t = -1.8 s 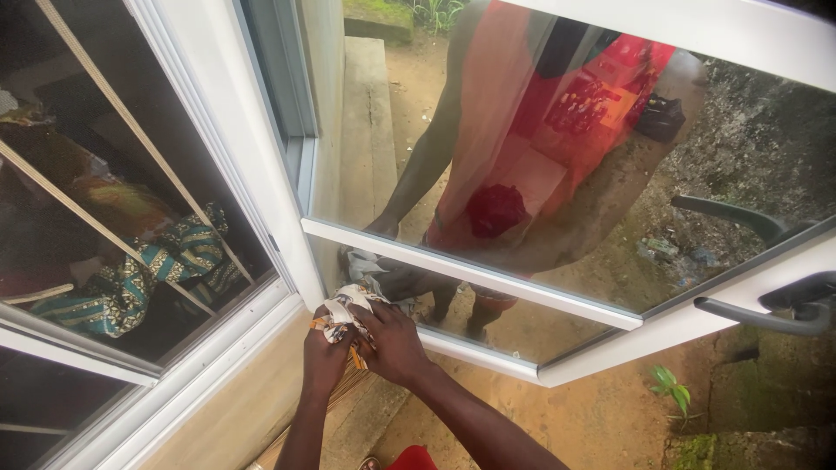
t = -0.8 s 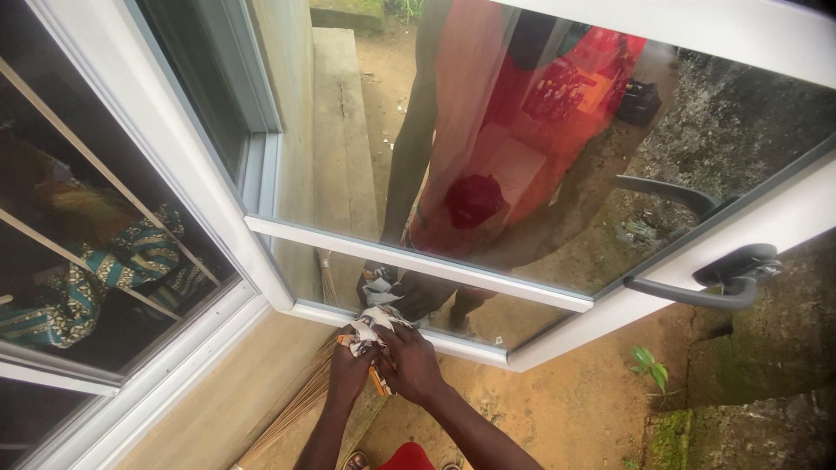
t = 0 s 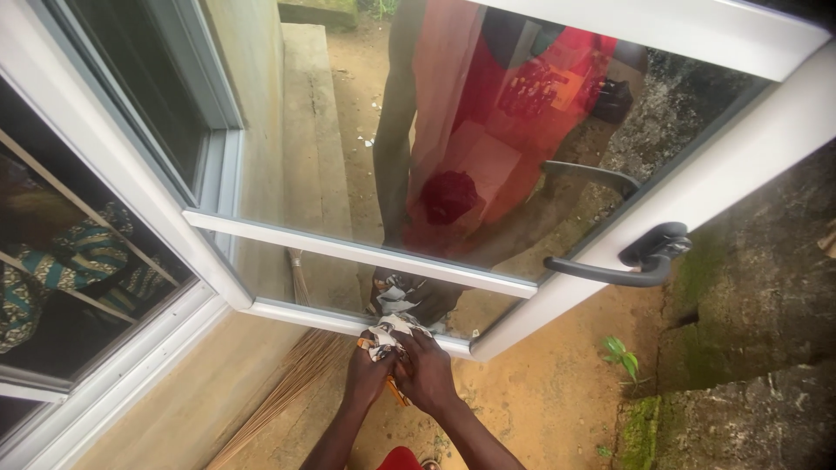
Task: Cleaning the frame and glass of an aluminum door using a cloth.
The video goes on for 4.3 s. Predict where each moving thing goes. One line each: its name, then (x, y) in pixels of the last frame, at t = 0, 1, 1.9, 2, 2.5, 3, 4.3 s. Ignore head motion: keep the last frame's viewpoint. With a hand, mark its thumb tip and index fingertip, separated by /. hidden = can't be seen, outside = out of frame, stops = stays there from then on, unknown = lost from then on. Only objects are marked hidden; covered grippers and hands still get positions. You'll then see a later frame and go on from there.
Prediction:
white and orange patterned cloth: (391, 338) (457, 351) (525, 342) (534, 340) (508, 319) (430, 287) (266, 254)
left hand: (396, 349)/(392, 335) (462, 364)/(451, 345) (521, 351)/(512, 309) (535, 354)/(526, 307) (504, 336)/(491, 278) (407, 308)/(386, 245) (282, 296)/(220, 227)
right hand: (399, 364)/(393, 330) (464, 381)/(465, 343) (525, 364)/(540, 326) (535, 359)/(552, 325) (506, 340)/(552, 301) (452, 321)/(470, 269) (281, 283)/(305, 269)

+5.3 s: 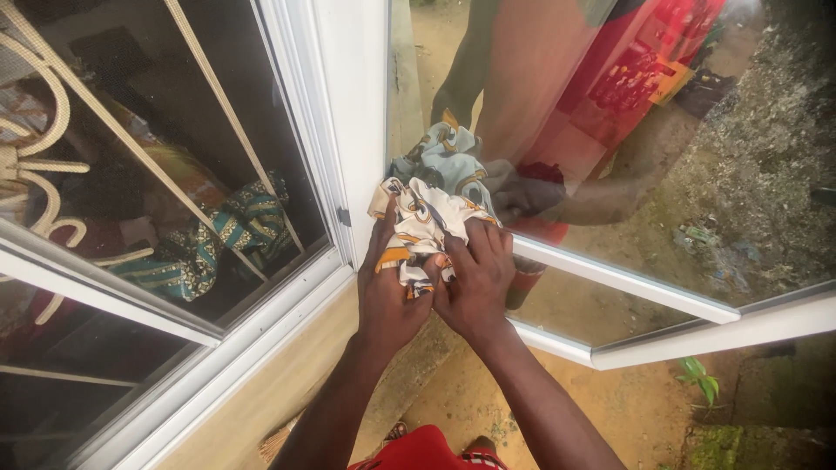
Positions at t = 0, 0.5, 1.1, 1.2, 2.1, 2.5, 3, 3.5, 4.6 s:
white and orange patterned cloth: (425, 232) (410, 245) (399, 273) (399, 275) (399, 299) (413, 309) (446, 320) (473, 332) (529, 347)
left hand: (439, 257)/(422, 220) (426, 269)/(416, 267) (404, 290)/(400, 289) (402, 293)/(398, 294) (404, 311)/(396, 308) (420, 321)/(400, 290) (451, 337)/(429, 303) (474, 351)/(455, 315) (528, 363)/(510, 326)
right hand: (432, 257)/(444, 239) (424, 277)/(431, 254) (409, 307)/(411, 282) (407, 310)/(409, 285) (409, 331)/(411, 306) (423, 342)/(427, 311) (455, 355)/(457, 325) (477, 355)/(484, 334) (529, 363)/(542, 349)

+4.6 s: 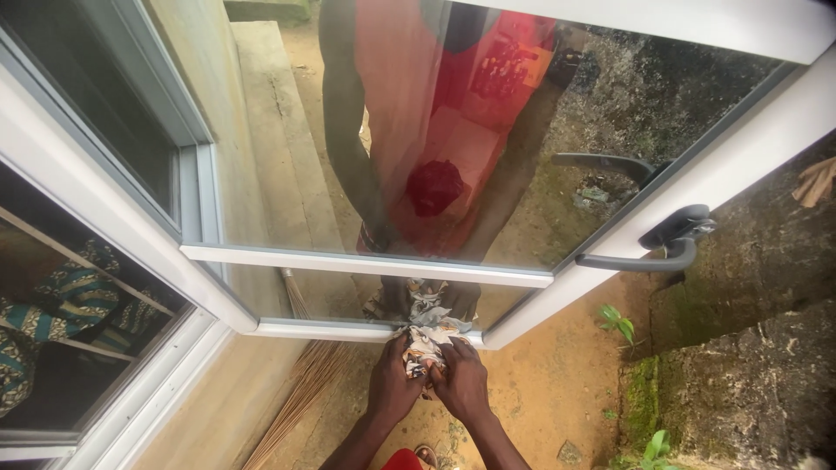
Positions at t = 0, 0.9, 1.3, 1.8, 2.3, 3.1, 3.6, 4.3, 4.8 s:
white and orange patterned cloth: (427, 349) (466, 350) (485, 348) (501, 342) (515, 332) (506, 319) (467, 312) (380, 307) (311, 306)
left hand: (428, 365)/(406, 332) (465, 366)/(455, 337) (478, 369)/(473, 339) (494, 364)/(488, 332) (505, 354)/(500, 318) (491, 347)/(495, 309) (457, 348)/(461, 320) (375, 340)/(371, 328) (308, 328)/(311, 319)
right hand: (429, 364)/(441, 346) (472, 367)/(483, 355) (490, 365)/(498, 354) (510, 354)/(511, 345) (529, 345)/(528, 328) (522, 336)/(530, 307) (479, 330)/(482, 299) (391, 331)/(394, 296) (320, 339)/(318, 295)

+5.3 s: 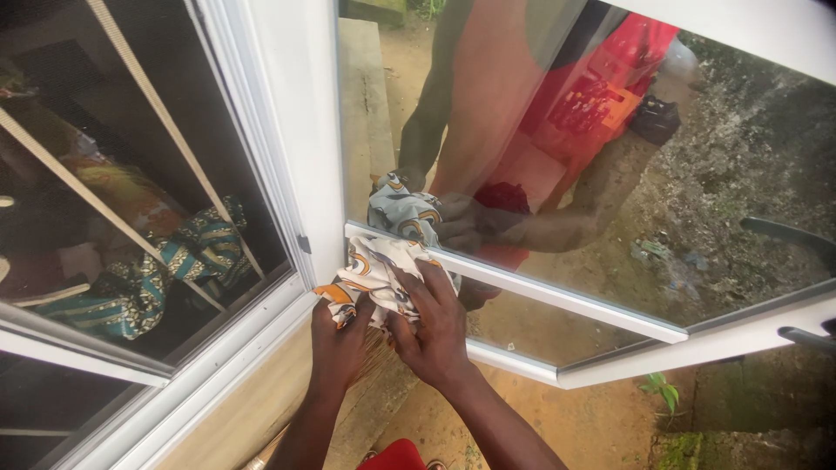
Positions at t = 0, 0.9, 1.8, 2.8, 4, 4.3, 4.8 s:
white and orange patterned cloth: (383, 278) (349, 262) (415, 286) (536, 321) (649, 352) (656, 344) (642, 325)
left hand: (370, 298)/(368, 290) (348, 293)/(343, 278) (401, 320)/(404, 289) (517, 345)/(513, 296) (626, 384)/(624, 327) (617, 389)/(622, 320) (590, 380)/(597, 311)
right hand: (394, 312)/(400, 269) (365, 308)/(366, 242) (425, 329)/(438, 269) (528, 346)/(552, 309) (625, 365)/(666, 339) (632, 359)/(678, 327) (616, 348)/(665, 311)

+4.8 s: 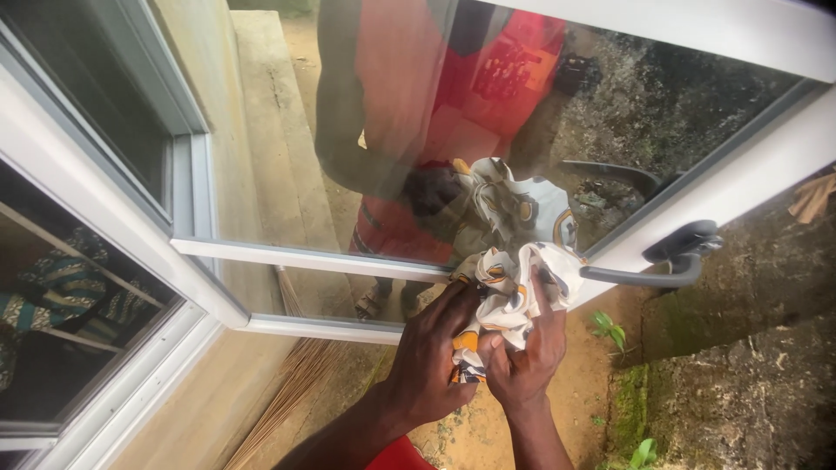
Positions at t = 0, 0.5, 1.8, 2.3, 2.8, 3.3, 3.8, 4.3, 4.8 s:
white and orange patterned cloth: (516, 295) (477, 295) (244, 285) (187, 277) (178, 281) (202, 304) (217, 316) (227, 325) (232, 327)
left hand: (478, 360)/(474, 289) (453, 344)/(443, 287) (238, 334)/(231, 292) (198, 317)/(177, 284) (200, 322)/(182, 295) (214, 343)/(202, 316) (224, 349)/(214, 326) (235, 352)/(224, 329) (243, 353)/(230, 330)
right hand: (489, 325)/(535, 277) (454, 324)/(488, 271) (262, 339)/(259, 280) (213, 335)/(194, 273) (205, 335)/(194, 281) (217, 347)/(215, 305) (238, 355)/(232, 315) (248, 364)/(240, 325) (257, 362)/(247, 327)

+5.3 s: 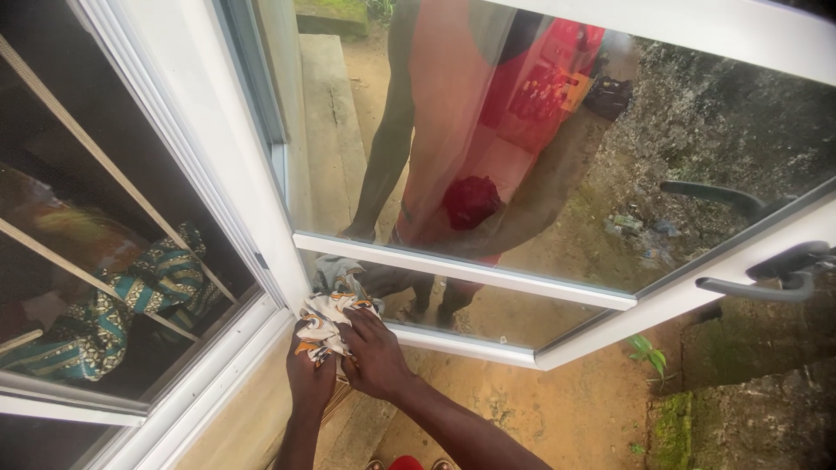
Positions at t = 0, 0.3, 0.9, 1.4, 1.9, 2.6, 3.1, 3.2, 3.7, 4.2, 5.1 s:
white and orange patterned cloth: (328, 322) (328, 330) (347, 339) (392, 344) (431, 349) (468, 353) (494, 358) (498, 360) (520, 358) (543, 352) (614, 339)
left hand: (331, 348)/(323, 323) (333, 350)/(325, 332) (351, 356)/(339, 335) (398, 361)/(389, 344) (435, 369)/(424, 346) (466, 373)/(453, 341) (491, 373)/(475, 341) (498, 372)/(479, 343) (520, 371)/(510, 345) (548, 364)/(535, 339) (608, 360)/(601, 323)
right hand: (351, 358)/(341, 324) (348, 361)/(343, 331) (368, 368)/(364, 342) (406, 370)/(406, 347) (441, 374)/(443, 346) (475, 372)/(482, 348) (497, 374)/(508, 352) (500, 373)/(513, 353) (521, 369)/(531, 346) (546, 364)/(556, 338) (600, 351)/(630, 322)

